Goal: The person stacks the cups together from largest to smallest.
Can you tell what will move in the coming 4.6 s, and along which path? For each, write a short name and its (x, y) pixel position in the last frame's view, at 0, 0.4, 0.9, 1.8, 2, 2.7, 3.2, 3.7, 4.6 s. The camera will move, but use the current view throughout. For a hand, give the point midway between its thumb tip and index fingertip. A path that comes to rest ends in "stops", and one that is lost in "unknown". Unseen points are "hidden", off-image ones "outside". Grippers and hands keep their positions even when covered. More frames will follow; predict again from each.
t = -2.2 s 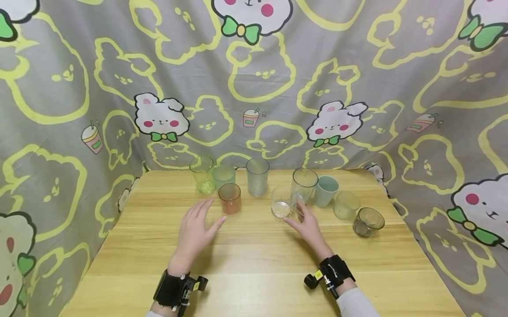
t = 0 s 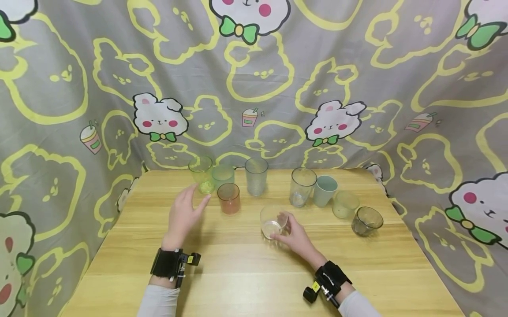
short clear cup: (273, 223) (274, 228) (275, 230) (275, 231) (275, 230) (275, 230) (275, 230) (275, 231) (273, 240)
tall yellow-green transparent cup: (202, 174) (202, 174) (202, 174) (203, 175) (201, 174) (194, 160) (214, 155) (244, 172) (274, 215)
left hand: (202, 190) (200, 178) (195, 167) (198, 168) (197, 168) (189, 153) (209, 150) (240, 169) (271, 212)

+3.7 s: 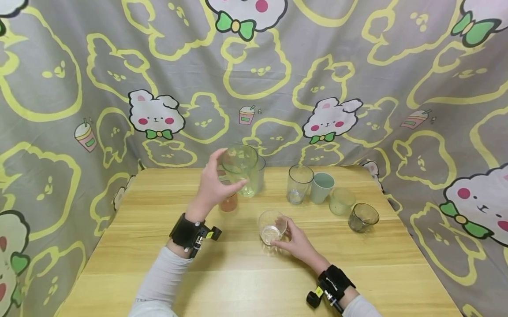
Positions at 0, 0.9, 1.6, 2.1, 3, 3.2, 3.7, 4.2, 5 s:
short clear cup: (272, 228) (271, 237) stops
tall yellow-green transparent cup: (241, 170) (271, 212) (273, 220) (273, 221) (273, 222) (273, 222) (273, 222) stops
left hand: (237, 167) (268, 209) (272, 219) (272, 218) (272, 219) (272, 219) (272, 219) (272, 220) (272, 229)
right hand: (275, 231) (275, 232) (274, 230) (275, 230) (293, 214) (297, 205) (296, 186) (300, 174) (300, 173)

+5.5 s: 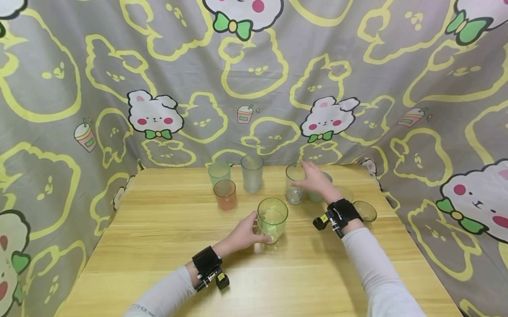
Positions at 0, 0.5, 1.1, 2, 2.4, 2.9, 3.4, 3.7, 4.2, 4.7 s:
tall smoky gray transparent cup: (297, 183) (295, 175) (295, 165) (276, 198) (274, 207) stops
right hand: (297, 171) (296, 162) (294, 152) (275, 191) (271, 199) (269, 201) (270, 201) (278, 198) (277, 216) (273, 227)

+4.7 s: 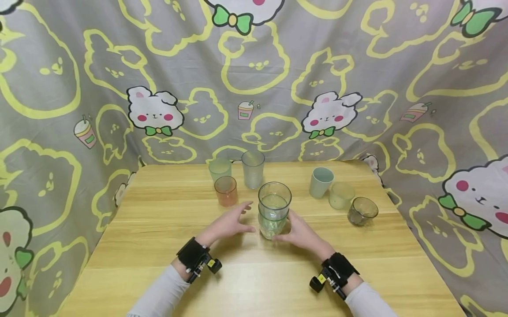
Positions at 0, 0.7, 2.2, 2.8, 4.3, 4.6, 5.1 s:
tall blue-gray textured cup: (253, 170) (253, 170) (254, 170) (255, 156) (275, 188) (274, 192) (274, 192)
left hand: (254, 216) (250, 179) (256, 157) (256, 140) (278, 179) (277, 183) (276, 183)

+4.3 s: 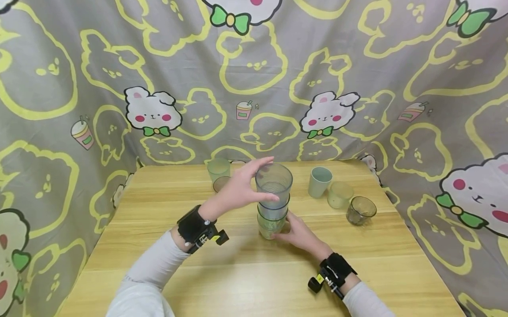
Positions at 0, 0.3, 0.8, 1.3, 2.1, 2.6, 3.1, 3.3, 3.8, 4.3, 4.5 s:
frosted green cup: (219, 169) (219, 169) (219, 169) (219, 169) (219, 169) (219, 168) (219, 167) (216, 164) (217, 155) (231, 145) (240, 142)
left hand: (276, 179) (276, 183) (275, 183) (256, 182) (216, 165) (218, 165) (217, 164) (214, 160) (216, 145) (233, 134) (242, 129)

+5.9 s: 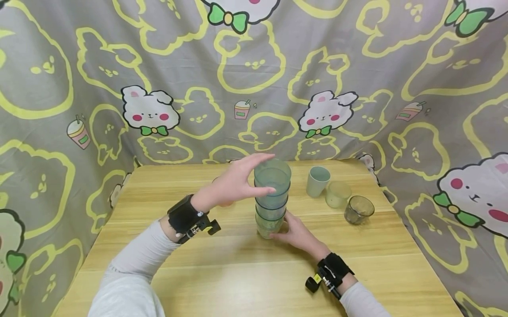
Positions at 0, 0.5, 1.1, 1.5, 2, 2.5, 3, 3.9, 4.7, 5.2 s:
small red transparent cup: (224, 191) (224, 191) (224, 191) (224, 191) (226, 190) (225, 191) (224, 186) (235, 149) (274, 158) (277, 169)
left hand: (276, 173) (271, 171) (245, 170) (234, 179) (227, 183) (227, 184) (228, 176) (238, 135) (277, 146) (281, 164)

